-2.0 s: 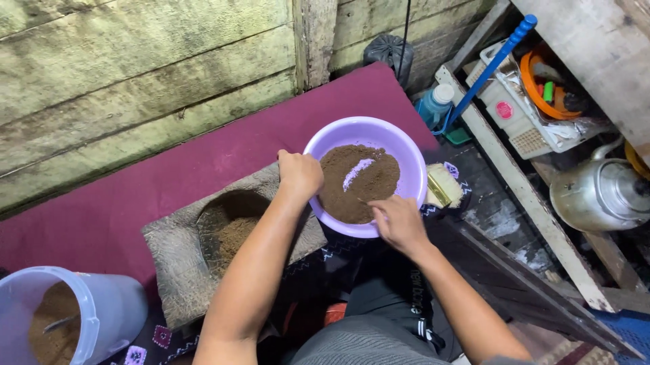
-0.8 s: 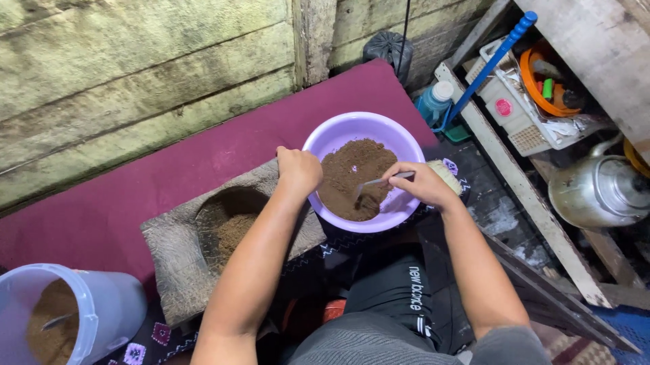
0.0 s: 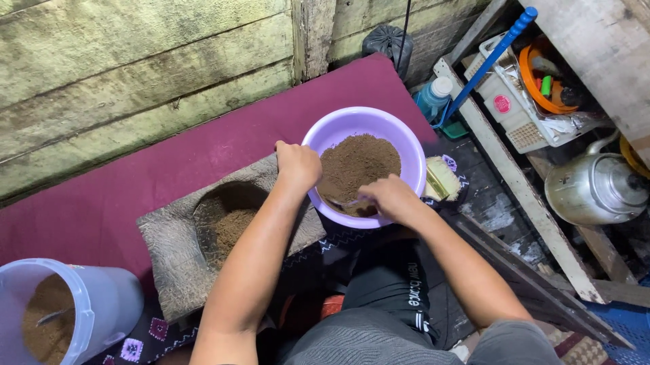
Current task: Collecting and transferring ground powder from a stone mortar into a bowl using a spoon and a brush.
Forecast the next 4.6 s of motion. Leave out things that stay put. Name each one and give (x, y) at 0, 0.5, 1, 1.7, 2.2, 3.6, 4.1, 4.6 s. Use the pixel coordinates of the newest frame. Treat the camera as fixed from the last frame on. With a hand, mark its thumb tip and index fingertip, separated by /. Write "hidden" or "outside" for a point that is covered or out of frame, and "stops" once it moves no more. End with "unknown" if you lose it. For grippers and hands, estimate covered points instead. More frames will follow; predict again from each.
metal spoon: (355, 202) (388, 163) (380, 149) (382, 200) (355, 191) (320, 179) (249, 230) (251, 253)
left hand: (310, 160)/(305, 163) (310, 160)/(307, 163) (312, 160)/(307, 162) (311, 159)/(307, 161) (310, 159)/(307, 163) (198, 270)/(194, 246) (199, 271)/(194, 251) (197, 274)/(192, 254)
right hand: (377, 203)/(361, 200) (401, 178)/(396, 176) (390, 159)/(385, 158) (385, 207)/(391, 215) (378, 193)/(359, 189) (346, 185)/(341, 181) (259, 230)/(254, 231) (249, 249)/(248, 256)

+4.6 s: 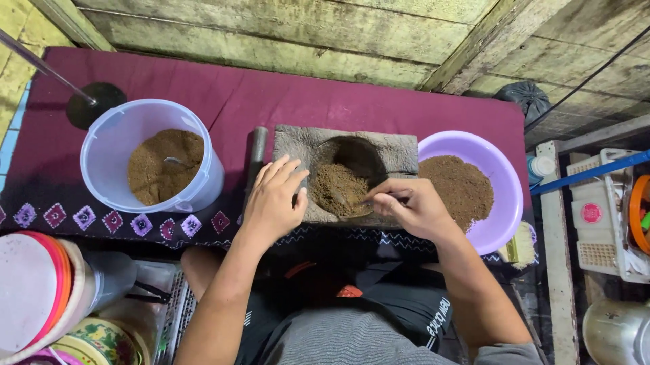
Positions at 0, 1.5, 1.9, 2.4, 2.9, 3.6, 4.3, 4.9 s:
metal spoon: (374, 199) (374, 167) (375, 167) (382, 161) (417, 158) (484, 220) (496, 185) (460, 229)
left hand: (303, 190)/(306, 173) (302, 191)/(305, 174) (304, 190)/(304, 177) (326, 158)/(333, 136) (337, 144)/(374, 137) (444, 162)/(436, 153) (419, 164)/(410, 162) (421, 157)/(414, 158)
right hand: (376, 194)/(369, 199) (378, 153)/(381, 165) (385, 152)/(383, 166) (399, 138)/(394, 153) (433, 135)/(429, 151) (488, 227)/(482, 219) (504, 189)/(502, 184) (476, 244)/(463, 235)

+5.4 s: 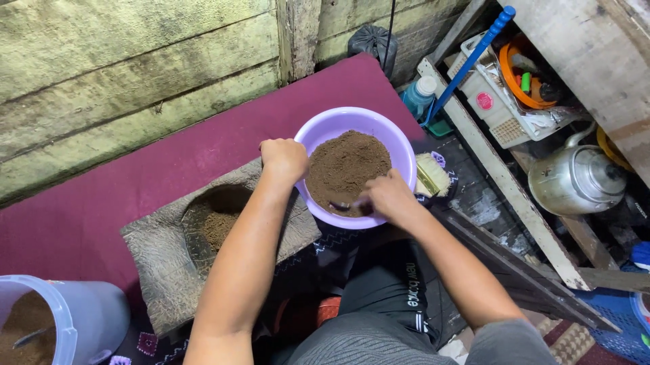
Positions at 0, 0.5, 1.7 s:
metal spoon: (354, 206) (376, 141) (351, 144)
right hand: (368, 198)/(366, 206) (391, 149)/(381, 139) (362, 152)/(357, 147)

